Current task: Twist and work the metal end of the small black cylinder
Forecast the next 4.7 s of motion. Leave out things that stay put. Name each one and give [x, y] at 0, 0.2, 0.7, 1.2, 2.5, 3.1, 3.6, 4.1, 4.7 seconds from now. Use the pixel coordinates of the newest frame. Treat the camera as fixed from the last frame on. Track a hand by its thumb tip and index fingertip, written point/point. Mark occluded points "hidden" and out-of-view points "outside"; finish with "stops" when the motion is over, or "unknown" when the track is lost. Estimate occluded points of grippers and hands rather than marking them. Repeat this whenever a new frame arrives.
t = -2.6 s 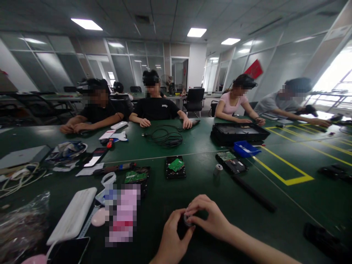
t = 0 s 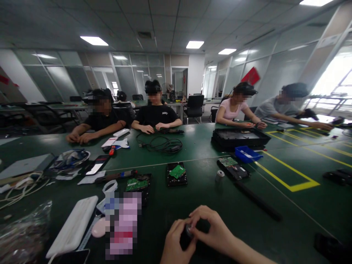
left hand: [193, 238]/[197, 224] [193, 238]/[196, 223] [192, 238]/[195, 221] [193, 237]/[196, 224] [194, 236]/[195, 223] [193, 236]/[195, 223] [187, 238]/[186, 214] [193, 227]/[196, 225] [170, 238]/[171, 225]
right hand: [193, 230]/[193, 232] [194, 227]/[196, 231] [214, 228]/[224, 236] [191, 228]/[202, 235] [211, 227]/[224, 235] [192, 230]/[203, 237] [193, 243]/[192, 222] [191, 243]/[186, 224] [191, 247]/[186, 227]

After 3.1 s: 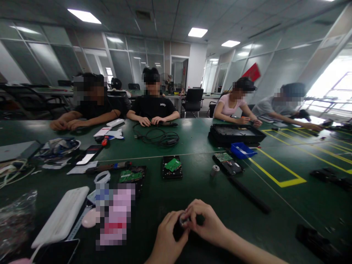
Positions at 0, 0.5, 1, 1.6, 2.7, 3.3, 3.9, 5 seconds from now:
left hand: [186, 227]/[189, 216] [180, 230]/[180, 207] [187, 219]/[189, 217] [163, 229]/[165, 217] [162, 225]/[160, 225] [180, 219]/[177, 219] [187, 222]/[188, 220] [187, 233]/[185, 214]
right hand: [185, 222]/[197, 230] [186, 234]/[185, 215] [184, 234]/[179, 216] [184, 238]/[179, 219] [184, 236]/[180, 218] [184, 237]/[180, 217] [184, 236]/[180, 217] [192, 214]/[194, 210]

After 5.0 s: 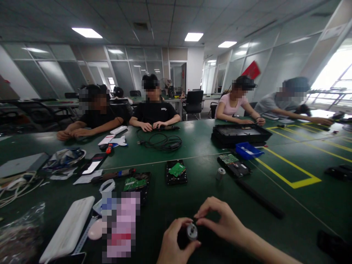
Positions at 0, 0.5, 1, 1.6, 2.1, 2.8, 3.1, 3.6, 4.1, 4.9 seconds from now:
left hand: [196, 243]/[192, 222] [198, 244]/[194, 226] [197, 244]/[194, 226] [197, 244]/[194, 228] stops
right hand: [199, 222]/[201, 218] [219, 234]/[222, 231] [197, 231]/[206, 235] [191, 238]/[200, 231] [217, 223]/[228, 227] [197, 232]/[206, 238] [190, 235]/[194, 240] [193, 238]/[195, 235] [220, 222]/[227, 226] [192, 232]/[202, 242]

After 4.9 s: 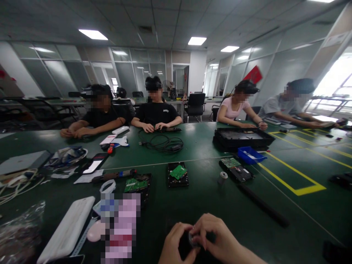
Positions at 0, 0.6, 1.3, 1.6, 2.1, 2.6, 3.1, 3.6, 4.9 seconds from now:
right hand: [194, 236]/[204, 246] [200, 229]/[211, 233] [219, 235]/[228, 245] [203, 231]/[213, 245] [192, 236]/[203, 248] [193, 238]/[204, 251] [225, 238]/[239, 250] [194, 240]/[210, 243] [208, 224]/[223, 231]

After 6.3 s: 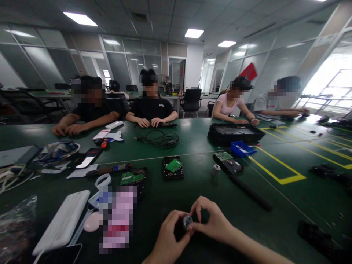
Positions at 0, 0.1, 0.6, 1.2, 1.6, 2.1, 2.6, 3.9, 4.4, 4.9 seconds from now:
right hand: [188, 227]/[201, 224] [189, 226]/[201, 227] [213, 215]/[226, 221] [207, 218]/[221, 227] [186, 228]/[198, 227] [189, 225]/[183, 220] [188, 223]/[185, 223] [211, 220]/[206, 212] [191, 223]/[188, 220] [186, 221]/[182, 220]

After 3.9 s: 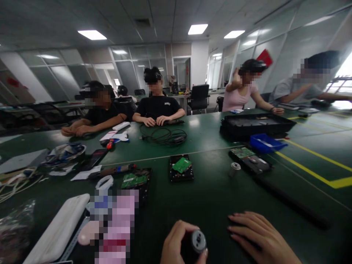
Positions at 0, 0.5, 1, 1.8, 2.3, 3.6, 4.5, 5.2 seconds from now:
small black cylinder with metal end: [195, 245] [195, 245] [194, 253] [195, 246] [194, 252] [195, 245] [195, 242] [196, 240]
left hand: [200, 251]/[199, 234] [203, 252]/[203, 241] [202, 254]/[200, 245] [201, 251]/[199, 245] [201, 252]/[200, 247] [201, 251]/[201, 240] unknown
right hand: [236, 239]/[228, 228] [208, 246]/[203, 241] [200, 243]/[195, 240] [197, 240]/[194, 240] [201, 258]/[192, 241] [204, 243]/[214, 246] [192, 243]/[216, 242] [236, 230]/[259, 241]

